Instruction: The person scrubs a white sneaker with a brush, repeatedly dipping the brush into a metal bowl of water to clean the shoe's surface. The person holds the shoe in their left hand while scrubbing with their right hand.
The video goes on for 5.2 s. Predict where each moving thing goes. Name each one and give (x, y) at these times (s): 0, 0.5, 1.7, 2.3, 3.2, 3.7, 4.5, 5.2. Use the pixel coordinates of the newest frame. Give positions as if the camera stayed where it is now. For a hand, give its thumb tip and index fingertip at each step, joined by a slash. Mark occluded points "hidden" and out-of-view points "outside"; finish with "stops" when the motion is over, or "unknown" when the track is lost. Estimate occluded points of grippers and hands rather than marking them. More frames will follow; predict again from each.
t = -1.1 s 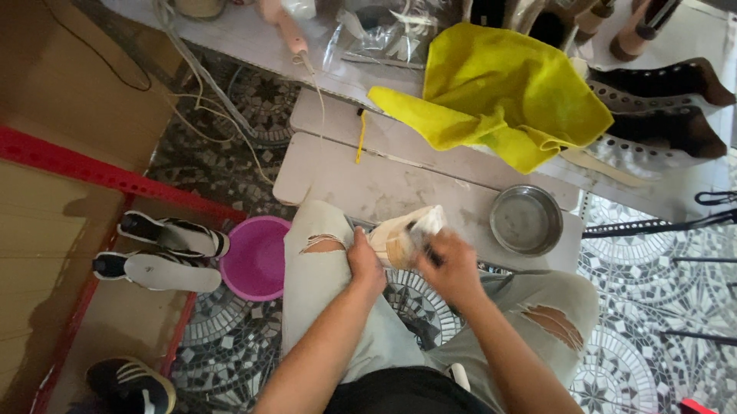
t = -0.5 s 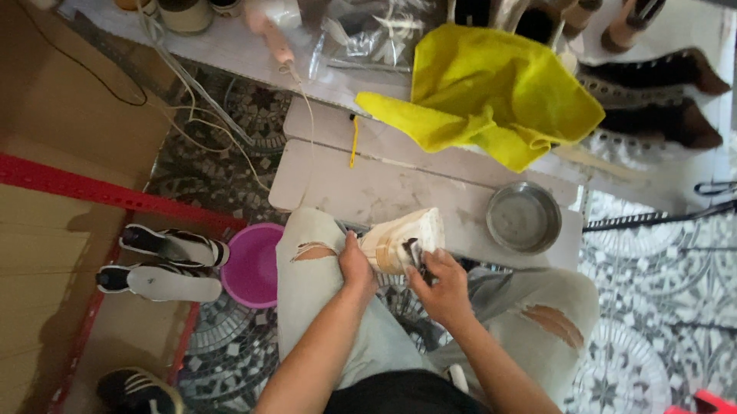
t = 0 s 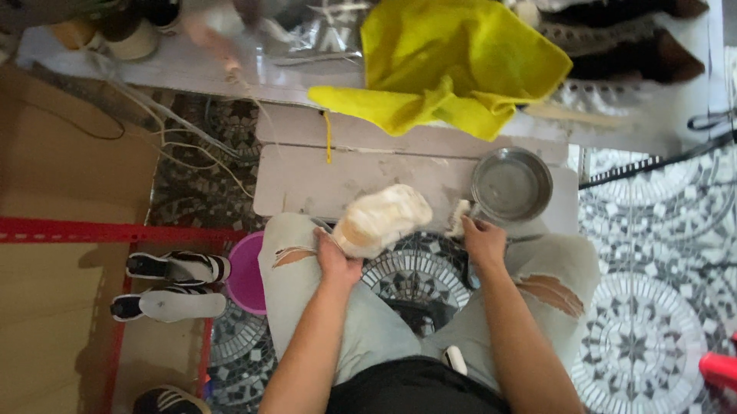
white sneaker: (380, 221) (378, 221) (395, 223) (417, 231) (426, 220) (409, 216) (404, 207) (416, 213)
black scrub brush: (464, 217) (442, 208) (444, 207) (453, 220) (465, 212) (435, 224) (420, 228) (446, 202)
left hand: (321, 231)/(344, 222) (320, 232)/(345, 221) (368, 230)/(384, 214) (416, 196)/(408, 228) (407, 203)/(429, 215) (395, 211)/(415, 214) (384, 208)/(405, 204) (385, 226)/(429, 200)
right hand: (463, 221)/(473, 224) (438, 215)/(442, 215) (438, 213)/(440, 217) (439, 236)/(457, 220) (453, 226)/(472, 217) (439, 224)/(453, 224) (420, 227)/(433, 226) (432, 216)/(448, 203)

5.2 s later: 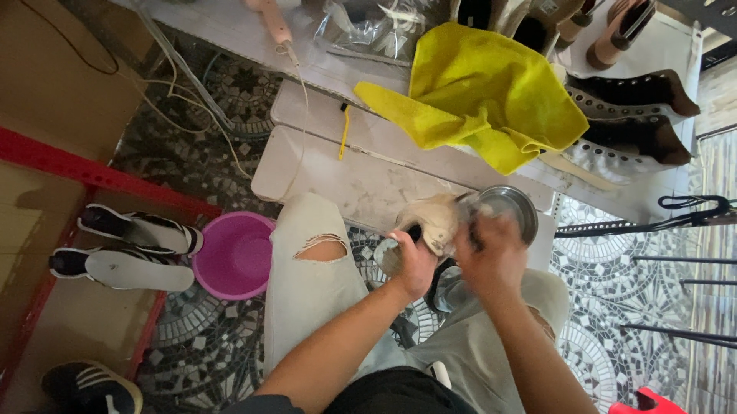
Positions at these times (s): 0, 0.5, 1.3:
black scrub brush: (471, 219) (472, 229) (445, 239)
left hand: (395, 230)/(437, 214) (390, 237)/(446, 219) (375, 224)/(439, 207)
right hand: (455, 229)/(471, 220) (457, 240)/(471, 233) (451, 238)/(461, 239)

